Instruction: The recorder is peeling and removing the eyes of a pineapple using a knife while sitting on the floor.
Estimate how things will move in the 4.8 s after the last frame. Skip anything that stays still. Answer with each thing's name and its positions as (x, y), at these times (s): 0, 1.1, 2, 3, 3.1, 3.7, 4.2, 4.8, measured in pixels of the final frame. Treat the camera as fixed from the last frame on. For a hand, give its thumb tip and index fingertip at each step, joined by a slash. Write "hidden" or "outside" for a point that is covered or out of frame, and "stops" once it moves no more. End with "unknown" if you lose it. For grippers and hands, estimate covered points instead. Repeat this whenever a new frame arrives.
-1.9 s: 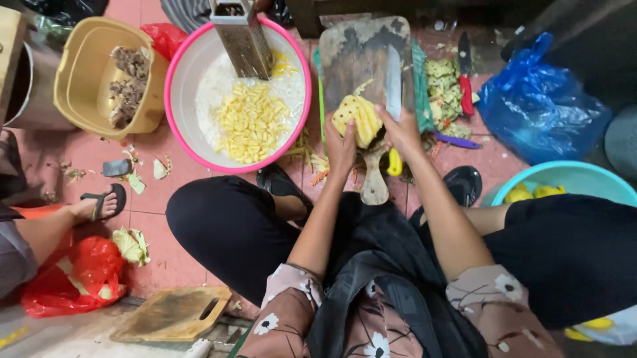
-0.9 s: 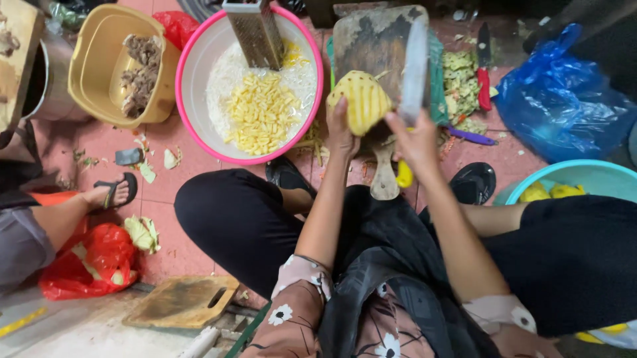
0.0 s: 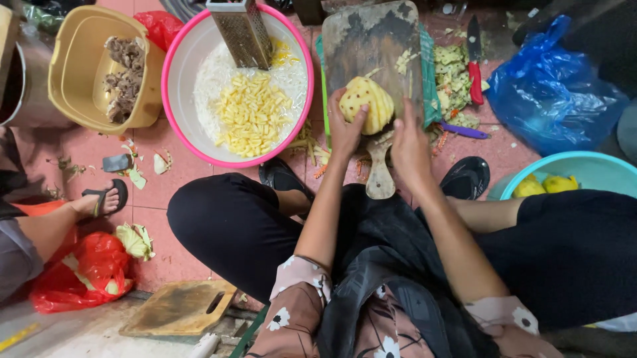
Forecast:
yellow-handled knife: (410, 114) (383, 134) (375, 96) (404, 110) (403, 111) (402, 109) (386, 94) (411, 84)
left hand: (369, 107)/(346, 88) (358, 102)/(347, 91) (361, 105)/(348, 90) (376, 99)/(364, 85) (377, 100)/(365, 86) (375, 102)/(365, 87) (372, 100)/(359, 86) (370, 107)/(355, 91)
right hand: (401, 123)/(405, 98) (398, 152)/(375, 115) (364, 102)/(356, 69) (397, 109)/(395, 82) (396, 108)/(395, 79) (395, 110)/(395, 81) (381, 95)/(382, 61) (412, 71)/(419, 45)

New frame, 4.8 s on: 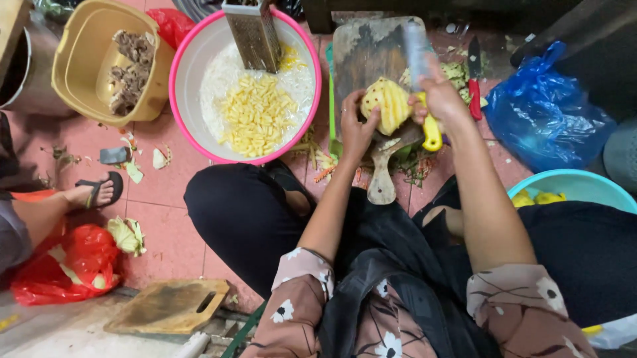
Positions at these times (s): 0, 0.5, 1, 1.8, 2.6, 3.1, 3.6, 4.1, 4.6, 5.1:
peeled pineapple: (386, 106) (386, 102) (375, 112) (371, 121) (366, 119) (371, 125) (369, 124) (364, 121) (363, 118) (361, 115)
yellow-handled knife: (421, 87) (425, 90) (415, 99) (430, 124) (399, 135) (400, 132) (405, 138) (394, 130) (430, 120) (395, 135)
left hand: (379, 109)/(364, 91) (376, 70)/(377, 65) (350, 104)/(356, 96) (363, 132)/(355, 104) (369, 129)/(351, 100) (373, 135)/(351, 102) (372, 133)/(351, 98) (366, 125)/(348, 100) (362, 128)/(338, 94) (370, 124)/(335, 90)
right hand: (424, 74)/(432, 50) (401, 94)/(417, 90) (393, 99)/(406, 97) (416, 140)/(428, 97) (404, 152)/(407, 113) (406, 145)/(412, 108) (408, 147)/(406, 106) (395, 140)/(397, 99) (430, 137)/(444, 93) (400, 151)/(403, 113)

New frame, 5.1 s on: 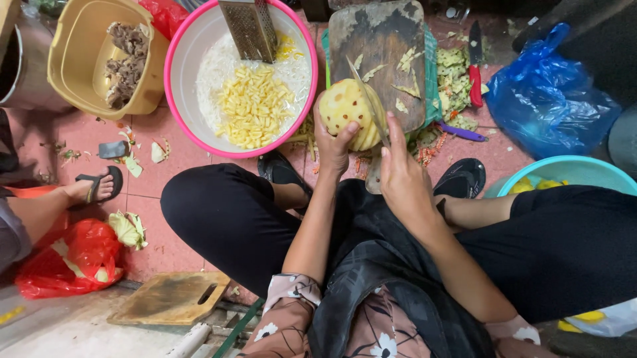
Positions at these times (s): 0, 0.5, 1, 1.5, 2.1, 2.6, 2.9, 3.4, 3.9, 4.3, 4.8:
yellow-handled knife: (383, 134) (379, 136) (380, 133) (386, 133) (394, 133) (430, 106) (409, 112) (385, 131) (384, 132) (393, 128) (390, 128)
left hand: (360, 124)/(325, 89) (356, 125)/(321, 91) (359, 127)/(323, 91) (367, 136)/(331, 92) (370, 132)/(334, 93) (311, 116)/(342, 97) (329, 129)/(350, 101) (356, 133)/(342, 102) (356, 132)/(336, 100) (367, 134)/(342, 98) (368, 139)/(338, 90)
right hand: (390, 151)/(391, 112) (385, 152)/(383, 117) (386, 152)/(384, 116) (388, 148)/(387, 109) (400, 139)/(392, 100) (409, 122)/(446, 83) (396, 134)/(414, 99) (388, 146)/(399, 101) (387, 147)/(398, 103) (391, 142)/(407, 101) (389, 140)/(401, 98)

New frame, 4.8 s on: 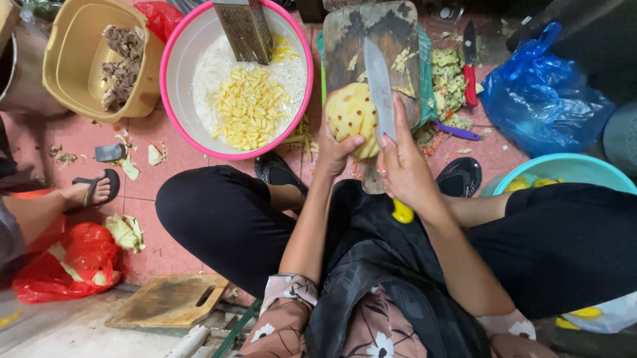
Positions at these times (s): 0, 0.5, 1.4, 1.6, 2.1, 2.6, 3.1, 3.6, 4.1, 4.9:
left hand: (364, 138)/(334, 89) (368, 137)/(331, 95) (359, 142)/(331, 89) (361, 136)/(328, 93) (357, 136)/(318, 87) (356, 141)/(322, 87) (359, 140)/(324, 89) (358, 139)/(325, 89) (360, 143)/(330, 87) (365, 154)/(338, 91)
right hand: (385, 138)/(397, 97) (385, 136)/(397, 98) (381, 144)/(384, 101) (378, 140)/(387, 101) (383, 138)/(398, 92) (382, 147)/(379, 111) (379, 146)/(383, 111) (385, 142)/(383, 113) (384, 143)/(383, 116) (398, 147)/(382, 105)

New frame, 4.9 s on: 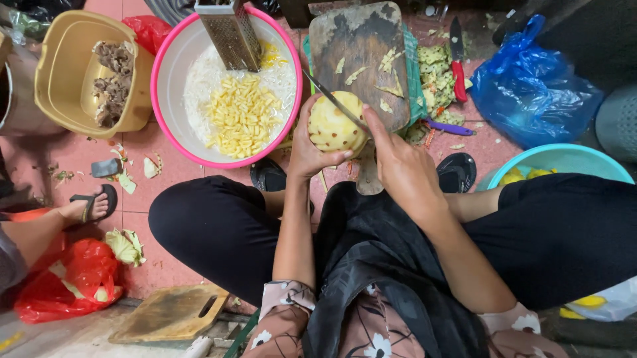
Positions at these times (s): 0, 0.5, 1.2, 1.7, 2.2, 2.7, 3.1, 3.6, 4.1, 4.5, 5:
peeled pineapple: (337, 123) (340, 128) (328, 120) (329, 120) (327, 120) (334, 122) (328, 120) (325, 117) (328, 117) (336, 121) (333, 119)
yellow-handled knife: (363, 126) (406, 110) (358, 129) (360, 125) (360, 127) (362, 123) (408, 109) (352, 123) (355, 124) (402, 107) (362, 124)
left hand: (354, 157)/(323, 96) (352, 155)/(323, 98) (348, 145)/(308, 95) (349, 144)/(309, 94) (348, 147)/(309, 95) (354, 147)/(317, 97) (335, 135)/(313, 111) (341, 132)/(310, 111) (346, 132)/(313, 110) (336, 131)/(322, 109) (340, 129)/(322, 108)
right hand: (385, 147)/(365, 108) (415, 114)/(393, 78) (367, 150)/(360, 106) (368, 144)/(365, 105) (364, 144)/(362, 110) (368, 143)/(363, 114) (401, 129)/(405, 82) (357, 146)/(355, 100) (366, 139)/(356, 101) (399, 116)/(393, 76) (367, 136)/(365, 96)

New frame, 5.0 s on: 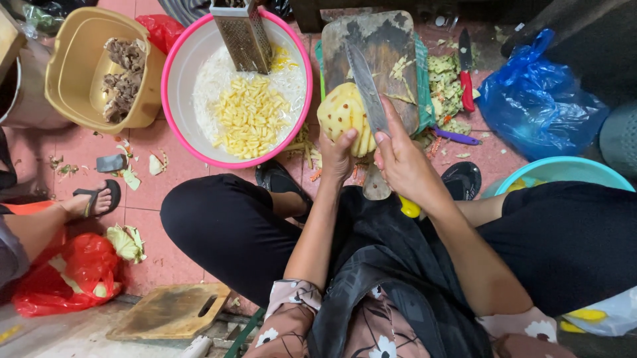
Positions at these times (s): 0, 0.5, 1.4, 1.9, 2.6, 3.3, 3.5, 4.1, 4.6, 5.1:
peeled pineapple: (347, 119) (340, 118) (347, 119) (351, 118) (336, 113) (327, 114) (323, 111) (321, 113) (320, 112) (315, 112)
yellow-handled knife: (378, 124) (377, 131) (380, 125) (431, 100) (361, 154) (374, 151) (363, 162) (365, 155) (363, 166) (360, 166)
left hand: (354, 129)/(336, 108) (351, 126)/(326, 107) (360, 131)/(333, 110) (328, 125)/(348, 106) (328, 126)/(323, 109) (323, 126)/(318, 109) (315, 126)/(309, 110) (323, 124)/(302, 108) (314, 122)/(306, 107) (305, 124)/(306, 105)
right hand: (383, 136)/(383, 97) (381, 143)/(380, 111) (377, 126)/(380, 96) (424, 114)/(441, 79) (367, 165)/(359, 122) (378, 158)/(379, 116) (369, 175)/(355, 131) (379, 178)/(361, 139) (364, 168)/(358, 128) (364, 179)/(352, 136)

